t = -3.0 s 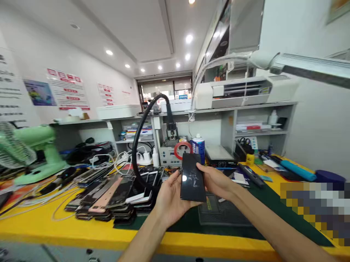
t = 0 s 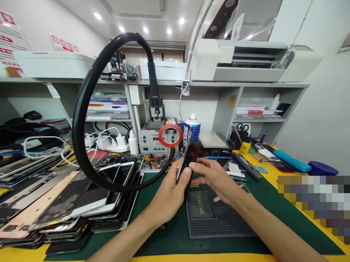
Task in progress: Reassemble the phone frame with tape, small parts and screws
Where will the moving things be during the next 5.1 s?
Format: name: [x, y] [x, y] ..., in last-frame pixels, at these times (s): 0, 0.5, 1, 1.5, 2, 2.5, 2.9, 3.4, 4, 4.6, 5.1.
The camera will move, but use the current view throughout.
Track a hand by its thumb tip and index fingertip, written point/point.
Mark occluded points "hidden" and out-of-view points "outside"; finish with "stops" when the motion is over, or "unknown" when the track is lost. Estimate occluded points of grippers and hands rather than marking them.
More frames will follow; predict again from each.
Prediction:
gray phone frame: [185, 163] [182, 164] [181, 168] [177, 161] [173, 156] [177, 157] stops
phone display panel with copper backing: [190, 163] [195, 170] [195, 171] [198, 166] [196, 162] [202, 161] [203, 162] [204, 163] [208, 161] [214, 161] [214, 161]
left hand: [190, 168]/[191, 155] [174, 156]/[187, 156] [176, 157]/[188, 156] [185, 172]/[183, 152] [183, 167]/[182, 154] [185, 167]/[188, 161] [187, 167]/[191, 163] [187, 168]/[191, 165] [188, 171]/[192, 168] [184, 168]/[189, 163] [185, 166]/[188, 162]
right hand: [190, 163]/[186, 163] [195, 159]/[188, 163] [197, 160]/[189, 159] [204, 154]/[193, 154] [198, 167]/[191, 156] [198, 164]/[194, 156] [201, 159]/[195, 155] [202, 156]/[197, 154] [205, 155]/[200, 151] [212, 146]/[199, 152] [214, 146]/[200, 152]

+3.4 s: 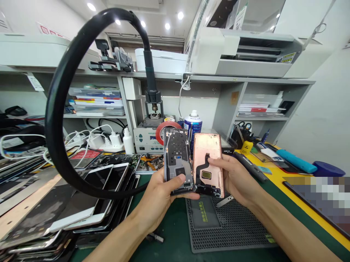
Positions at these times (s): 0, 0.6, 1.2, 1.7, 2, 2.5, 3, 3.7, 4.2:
phone display panel with copper backing: [208, 164] [213, 163] [219, 163] [219, 163] [222, 167] [224, 166] [223, 162] stops
left hand: [188, 171]/[193, 168] [190, 175]/[194, 171] [186, 172]/[191, 165] [187, 170]/[189, 164] [188, 171]/[190, 167] [191, 174]/[192, 168] [190, 177]/[188, 169] [170, 158]/[188, 164] [165, 154]/[188, 159]
right hand: [206, 158]/[199, 155] [210, 157]/[203, 152] [217, 146]/[202, 152] [218, 146]/[203, 152] [227, 142]/[200, 159] [229, 145]/[203, 153] [233, 143]/[204, 151] [231, 145]/[206, 150] [232, 145]/[209, 150]

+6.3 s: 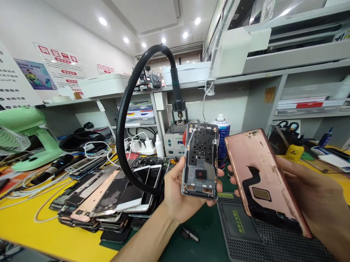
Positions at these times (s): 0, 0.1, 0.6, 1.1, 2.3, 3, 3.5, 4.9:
gray phone frame: [201, 160] [200, 161] [202, 164] [203, 164] [198, 158] [210, 166] [201, 161] [195, 157]
phone display panel with copper backing: [261, 182] [261, 182] [265, 183] [264, 183] [256, 175] [245, 183] [261, 172] [238, 218]
left hand: [184, 155]/[219, 166] [182, 156]/[220, 170] [184, 156]/[223, 173] [189, 158]/[218, 165] [185, 154]/[208, 155] [200, 166]/[219, 164] [187, 157]/[211, 159] [182, 157]/[203, 153]
right hand: [272, 157]/[246, 156] [273, 156]/[246, 155] [272, 160]/[250, 158] [273, 156]/[241, 161] [267, 153]/[243, 152] [246, 177]/[236, 153] [265, 153]/[241, 159] [240, 211]/[241, 206]

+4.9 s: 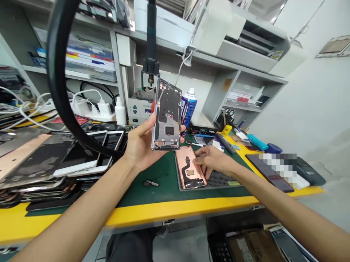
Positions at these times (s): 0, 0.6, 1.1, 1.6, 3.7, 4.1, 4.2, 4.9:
gray phone frame: [167, 116] [170, 120] [169, 123] [172, 124] [170, 126] [172, 127] [173, 127] [183, 127]
left hand: [155, 113]/[175, 114] [162, 118]/[174, 115] [163, 119]/[169, 113] [166, 120]/[178, 121] [158, 121]/[180, 126] [161, 121]/[182, 128] [162, 121]/[182, 128] [190, 135]/[183, 127]
right hand: [191, 163]/[192, 160] [204, 164]/[197, 169] [203, 186]/[196, 183] [203, 189]/[193, 185] unknown

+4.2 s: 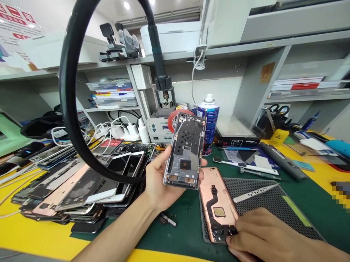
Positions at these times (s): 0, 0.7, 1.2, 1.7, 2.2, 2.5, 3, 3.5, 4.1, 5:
gray phone frame: [185, 151] [199, 151] [193, 150] [209, 153] [213, 163] [214, 168] [202, 159] [209, 165] [213, 170] [209, 164]
left hand: [171, 145]/[199, 150] [207, 165]/[201, 149] [204, 166]/[192, 150] [206, 181]/[203, 169] [216, 192]/[210, 178] [213, 187]/[216, 176] [205, 173]/[208, 165] [211, 178]/[212, 174] [214, 181]/[214, 183] [212, 176]/[213, 166]
right hand: [239, 246]/[238, 252] [212, 211]/[212, 184] [202, 196]/[192, 167] [249, 201]/[204, 172] [252, 212]/[205, 194] [262, 222]/[206, 204] [219, 192]/[209, 183] [217, 190]/[212, 177] [221, 197]/[217, 189] [219, 187]/[206, 175]

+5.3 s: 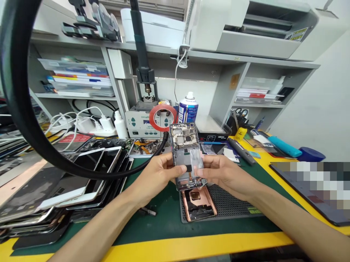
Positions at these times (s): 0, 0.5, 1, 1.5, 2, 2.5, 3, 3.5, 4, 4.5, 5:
gray phone frame: [188, 156] [188, 159] [179, 169] [176, 170] [175, 171] [174, 170] [173, 169] [193, 151] [185, 156] [185, 156] [174, 161]
left hand: [189, 165]/[191, 157] [184, 160]/[194, 152] [161, 137]/[191, 146] [167, 139]/[191, 146] [165, 140]/[191, 148] [167, 141]/[189, 146] [168, 141]/[183, 140] [176, 143]/[184, 147] [171, 141]/[175, 139] [172, 142]/[174, 132] [181, 148]/[185, 143]
right hand: [196, 172]/[185, 163] [196, 172]/[183, 162] [182, 185]/[177, 182] [176, 191]/[175, 186] [178, 196]/[178, 195] [180, 193]/[181, 197] [183, 181]/[180, 186] [202, 168]/[189, 165] [201, 151]/[178, 175] [205, 152]/[182, 169] [197, 157]/[174, 181]

